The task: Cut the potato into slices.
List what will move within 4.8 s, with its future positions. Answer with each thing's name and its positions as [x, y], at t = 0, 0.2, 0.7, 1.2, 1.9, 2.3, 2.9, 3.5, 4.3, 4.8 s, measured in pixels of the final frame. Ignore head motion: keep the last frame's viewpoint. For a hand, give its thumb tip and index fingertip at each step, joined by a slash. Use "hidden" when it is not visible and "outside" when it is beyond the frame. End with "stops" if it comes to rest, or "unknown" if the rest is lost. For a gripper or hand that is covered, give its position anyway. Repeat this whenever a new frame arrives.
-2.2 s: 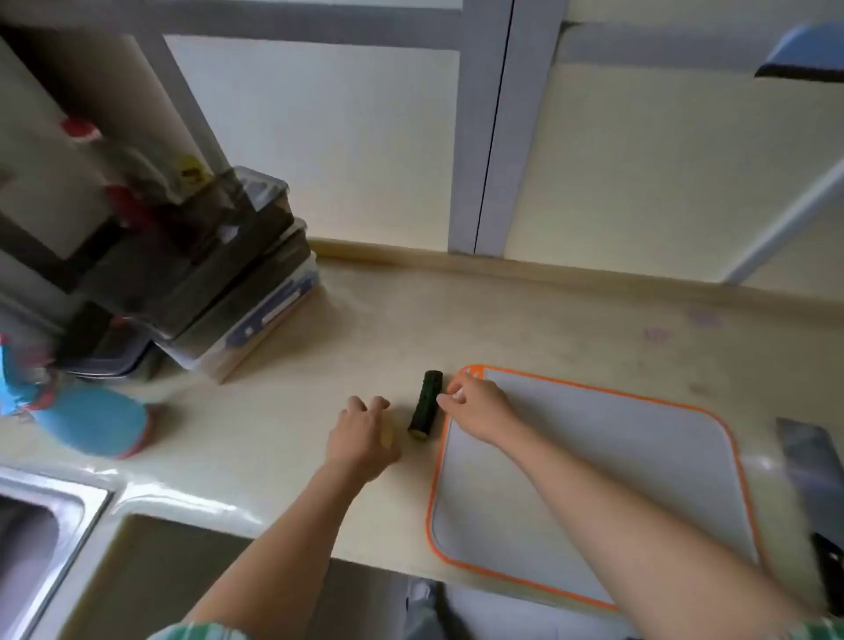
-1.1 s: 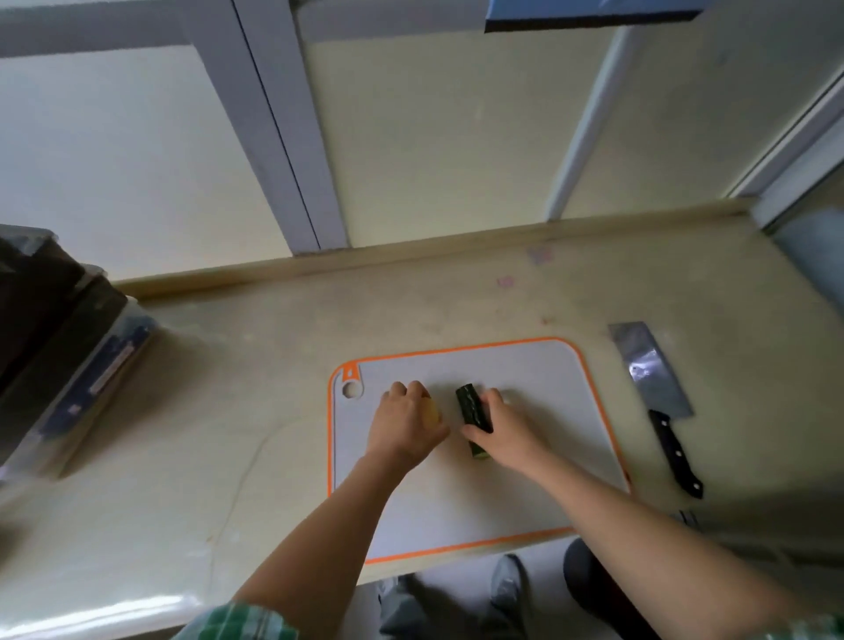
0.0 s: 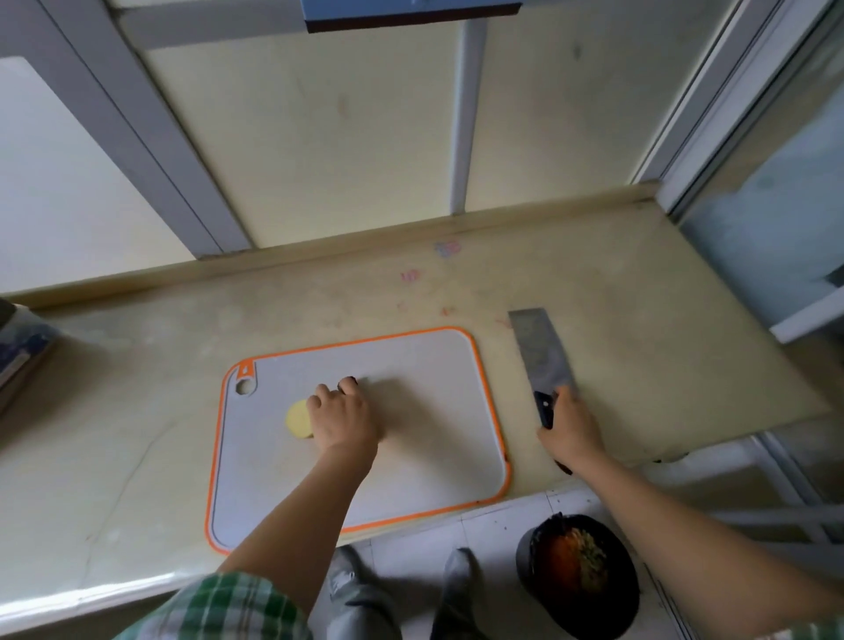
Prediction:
dark green cucumber piece: [359, 392] [372, 401] [383, 419] [260, 388] [259, 414] stops
peeled potato chunk: [302, 418] [302, 418] [302, 418] [302, 418] [325, 415] [352, 401] stops
cleaver with black handle: [547, 373] [543, 356] [414, 387] [404, 384] [367, 388] [371, 401] [369, 367] [374, 388] [366, 388] [366, 387]
left hand: [352, 414]/[345, 392] [360, 418]/[354, 398] [390, 433]/[368, 413] [266, 401]/[254, 405] [339, 425]/[321, 391] [362, 408]/[347, 394] [358, 396]/[357, 397] stops
right hand: [538, 429]/[555, 401] [539, 389]/[548, 369] [432, 405]/[435, 402] [419, 408]/[427, 408] [394, 412]/[399, 410] [398, 428]/[401, 422] [389, 385]/[397, 389] [398, 404]/[403, 403] [385, 404]/[392, 406] [385, 407]/[393, 408]

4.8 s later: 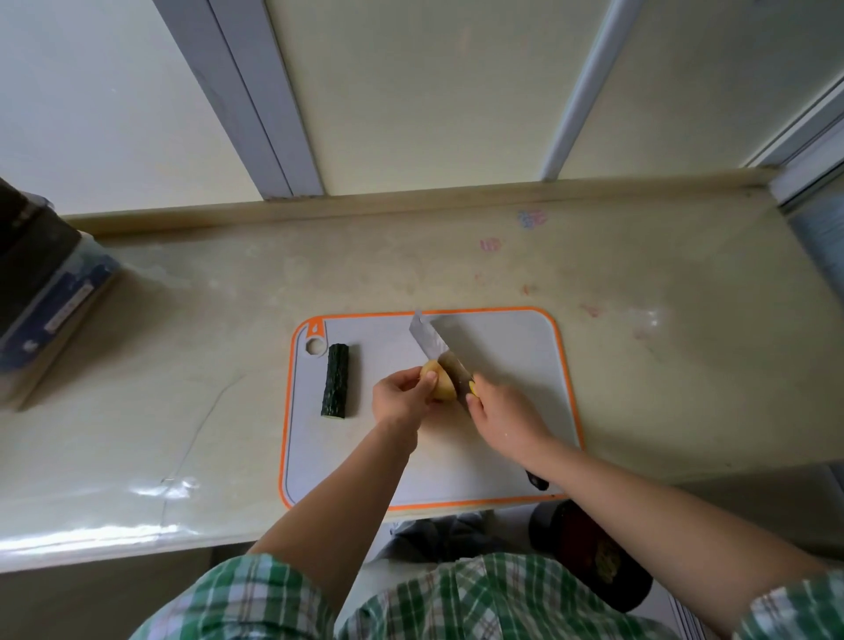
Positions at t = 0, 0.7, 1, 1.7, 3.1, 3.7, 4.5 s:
cleaver with black handle: [455, 368] [465, 375] [451, 369] [461, 357] [455, 371] [441, 381] [448, 379]
right hand: [469, 390]/[474, 391] [488, 406]/[493, 408] [466, 391]/[469, 391] [473, 375]/[480, 379] [469, 392]/[477, 397] [455, 402]/[460, 410] [465, 396]/[473, 403]

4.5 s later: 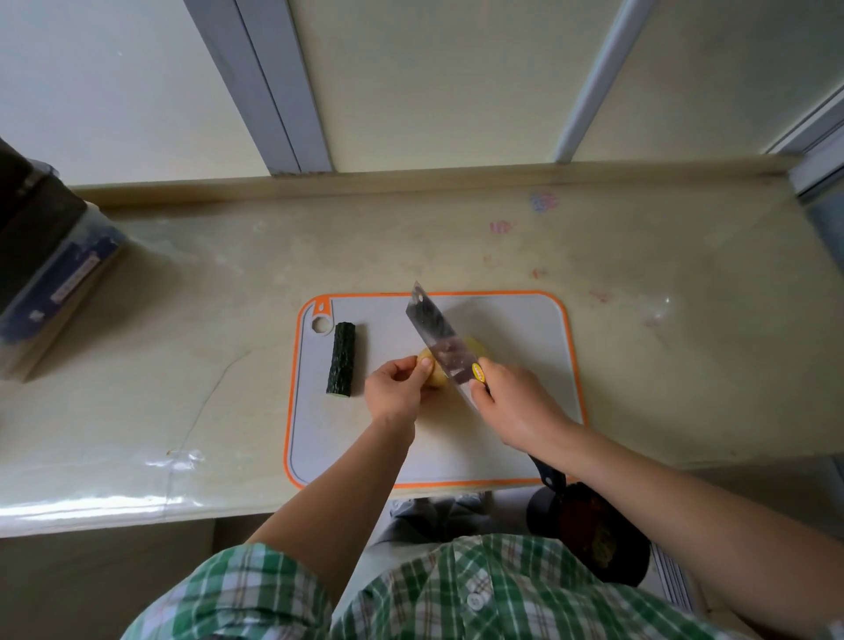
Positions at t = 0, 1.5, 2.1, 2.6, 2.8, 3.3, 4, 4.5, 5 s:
cleaver with black handle: [455, 359] [445, 363] [456, 342] [456, 363] [455, 363] [445, 347] [447, 363] [438, 361] [452, 349]
right hand: [472, 376]/[481, 384] [464, 392]/[467, 395] [471, 359]/[482, 370] [473, 381]/[483, 387] [473, 382]/[481, 389] [457, 368]/[461, 375] [465, 388]/[468, 395] [456, 390]/[458, 393] [466, 367]/[475, 375]

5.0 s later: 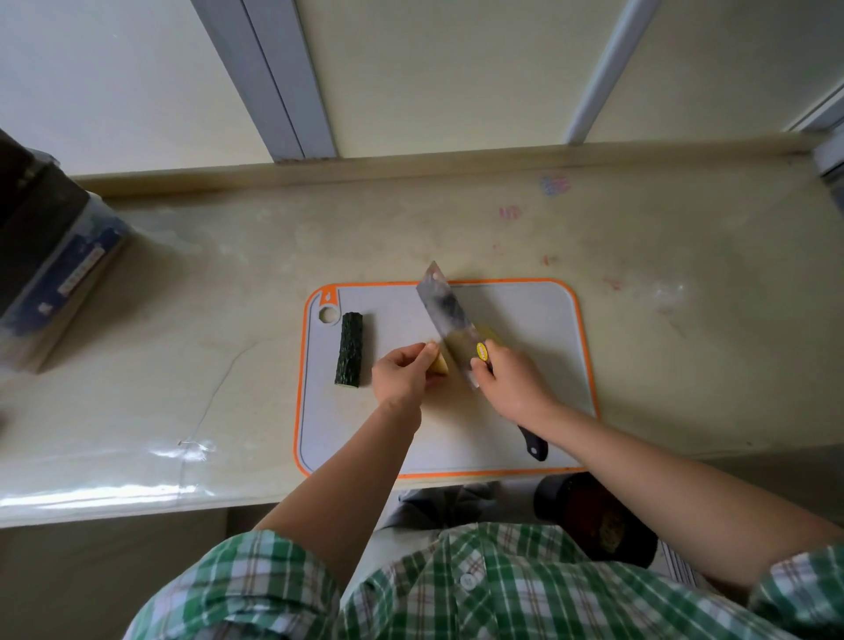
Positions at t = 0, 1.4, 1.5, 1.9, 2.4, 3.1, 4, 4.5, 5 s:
peeled potato chunk: [438, 362] hidden hidden hidden [428, 361] [417, 363] [445, 361] [453, 362] [452, 365]
cleaver with black handle: [462, 339] [450, 355] [449, 353] [444, 375] [412, 371] [463, 342] [461, 360] stops
thin potato slice: hidden [420, 330] [424, 325] [429, 332] [467, 350] hidden [515, 329] stops
left hand: [434, 346]/[430, 352] [429, 342]/[449, 361] [429, 334]/[453, 360] [419, 330]/[451, 364] [385, 335]/[408, 362] [415, 366]/[395, 332] [441, 356]/[437, 349] [463, 372]/[451, 343] [459, 371]/[438, 358]
right hand: [476, 357]/[485, 365] [469, 369]/[459, 328] [475, 356]/[454, 319] [436, 352]/[442, 344] [480, 343]/[488, 350] [481, 376]/[477, 375] [476, 393]/[487, 389] [482, 377]/[484, 384] [486, 385]/[493, 389]

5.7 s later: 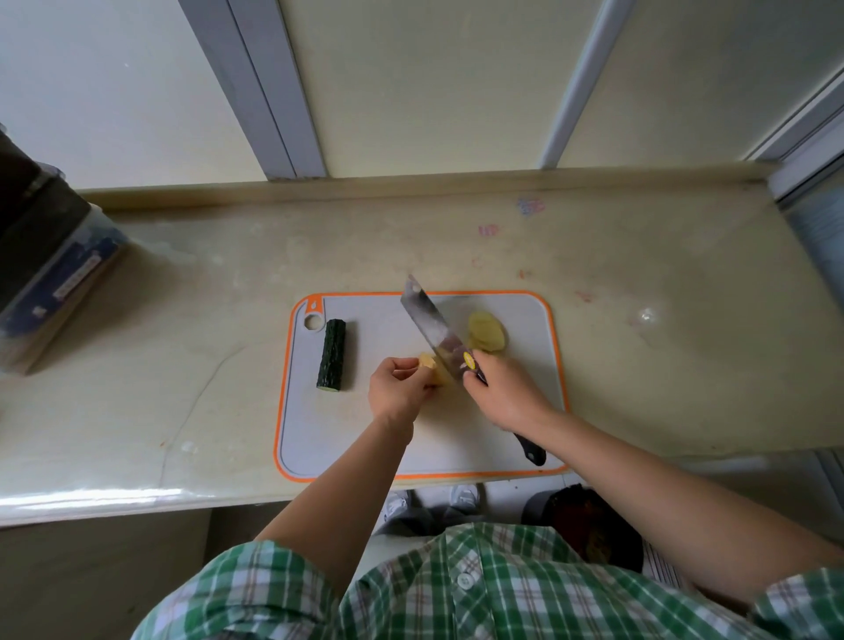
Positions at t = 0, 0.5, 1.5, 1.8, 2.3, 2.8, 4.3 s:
cleaver with black handle: [448, 347] [457, 361] [457, 361] [451, 362] [446, 364] [438, 364] [452, 356]
right hand: [470, 372]/[474, 379] [483, 384]/[480, 391] [476, 384]/[476, 396] [469, 384]/[469, 398] [466, 391]/[465, 401] [453, 392]/[456, 401] [466, 375]/[459, 382]

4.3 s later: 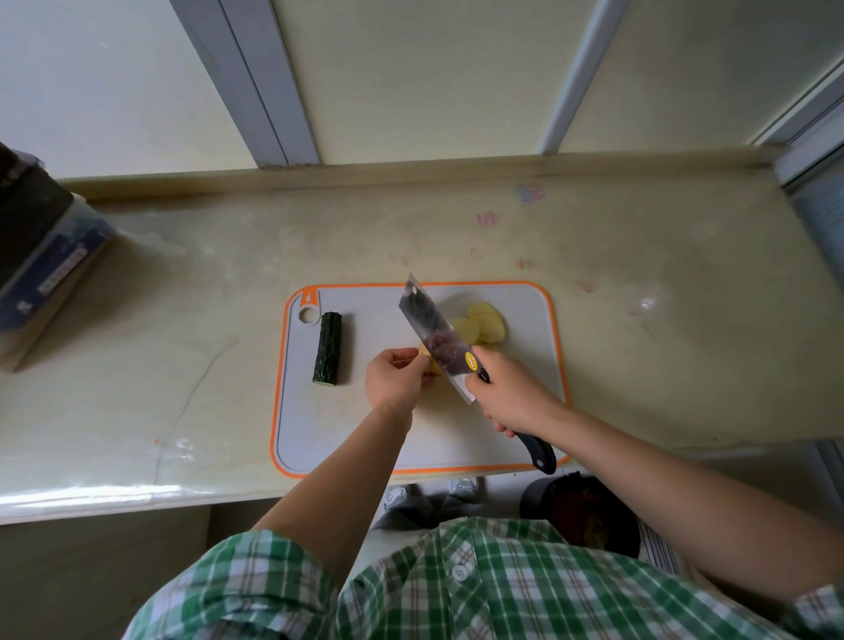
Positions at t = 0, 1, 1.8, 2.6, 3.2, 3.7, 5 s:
cleaver with black handle: [451, 351] [450, 349] [448, 350] [439, 348] [448, 352] [457, 353] [429, 353]
right hand: [466, 370]/[459, 378] [464, 373]/[456, 369] [461, 376]/[452, 367] [452, 374]/[452, 369] [466, 375]/[461, 376] [474, 383]/[471, 386] [445, 374]/[444, 373]

